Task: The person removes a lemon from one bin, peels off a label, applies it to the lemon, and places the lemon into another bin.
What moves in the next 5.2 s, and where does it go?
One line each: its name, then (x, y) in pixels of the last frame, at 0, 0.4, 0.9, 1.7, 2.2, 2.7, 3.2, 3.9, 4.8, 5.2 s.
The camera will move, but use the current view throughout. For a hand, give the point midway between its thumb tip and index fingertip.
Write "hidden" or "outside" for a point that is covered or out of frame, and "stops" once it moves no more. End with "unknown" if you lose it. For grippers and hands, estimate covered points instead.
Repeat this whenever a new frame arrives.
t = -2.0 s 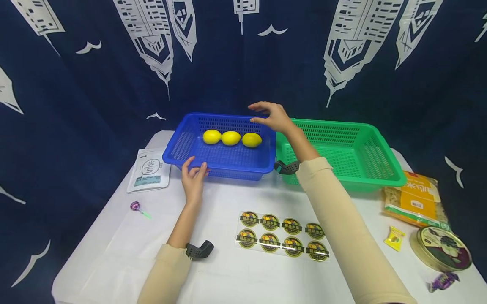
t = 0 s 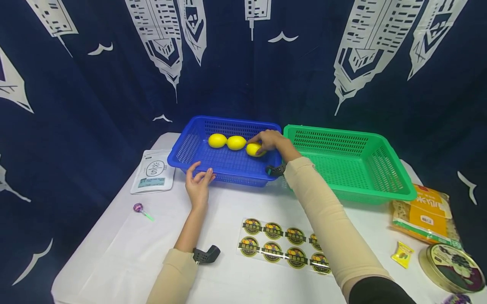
yellow lemon: (256, 149) (253, 140) (273, 166) (290, 214) stops
left hand: (211, 166) (211, 166) (211, 166) (211, 166) (211, 166) (210, 171) (251, 211) (255, 225) (258, 223) (257, 221)
right hand: (257, 148) (256, 140) (275, 168) (291, 215) (292, 214) (291, 215) (287, 215) (268, 227) stops

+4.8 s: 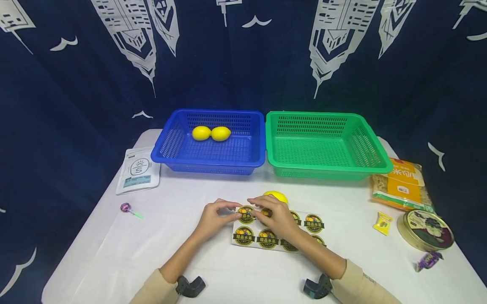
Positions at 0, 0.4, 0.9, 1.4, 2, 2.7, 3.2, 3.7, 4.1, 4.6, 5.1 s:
round black and gold label: (246, 215) (246, 217) (246, 217) (248, 220) (290, 206) (278, 205) stops
round black and gold label: (266, 214) (266, 214) (266, 216) (267, 222) stops
left hand: (246, 211) (245, 209) (244, 208) (244, 210) (259, 200) (276, 203) stops
right hand: (255, 208) (254, 210) (255, 212) (260, 215) (301, 202) (284, 198) (282, 195) (281, 196) (281, 196) (282, 197) (280, 202)

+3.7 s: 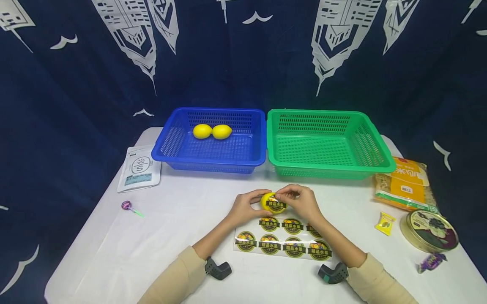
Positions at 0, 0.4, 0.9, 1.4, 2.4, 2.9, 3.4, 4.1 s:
right hand: (282, 195) (282, 196) (282, 196) (280, 201) stops

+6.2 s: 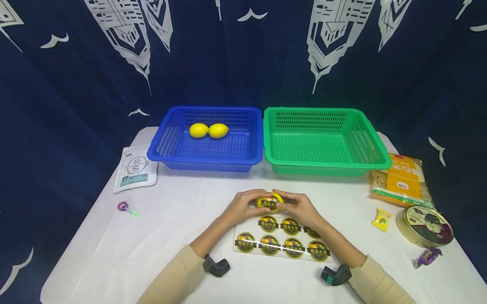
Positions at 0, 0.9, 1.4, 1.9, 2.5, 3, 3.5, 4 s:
yellow lemon: (269, 202) (270, 202) (269, 203) (269, 203) (268, 192) (291, 143) (326, 117) (324, 138)
round black and gold label: (269, 203) (269, 203) (269, 203) (269, 204) (268, 194) (290, 144) (326, 117) (325, 137)
left hand: (275, 203) (277, 204) (277, 205) (277, 205) (277, 195) (298, 145) (335, 119) (335, 137)
right hand: (280, 198) (281, 199) (281, 199) (284, 195) (353, 164) (355, 163) stops

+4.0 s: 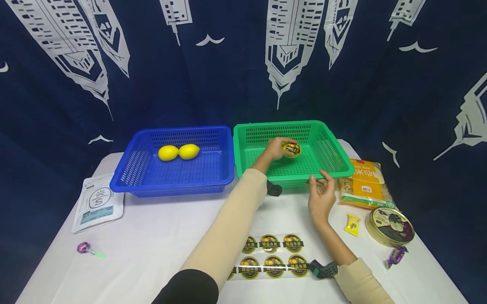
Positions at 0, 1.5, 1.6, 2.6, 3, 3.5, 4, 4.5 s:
yellow lemon: (291, 149) (285, 161) stops
round black and gold label: (291, 149) (285, 159) stops
left hand: (301, 148) (261, 146) (247, 147) (158, 181) stops
right hand: (322, 174) (321, 173) (320, 172) (192, 114) (182, 128) (183, 143) (185, 152) (181, 147)

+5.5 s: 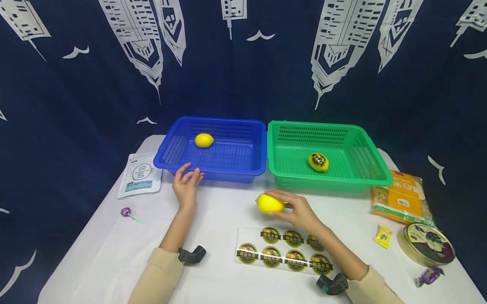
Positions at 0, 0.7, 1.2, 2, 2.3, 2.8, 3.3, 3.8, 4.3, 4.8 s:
round black and gold label: (270, 235) (270, 235) (270, 235) (269, 231) (269, 231) (267, 233) (280, 233) (281, 232) (281, 227) (270, 215)
left hand: (199, 166) (213, 176) (261, 225) (259, 223) (259, 223) (256, 224) (255, 206) (275, 200) (271, 205) (265, 212)
right hand: (273, 204) (274, 213) (285, 207) (278, 222) (278, 224) (278, 227) (292, 228) (293, 228) (294, 222) (280, 209)

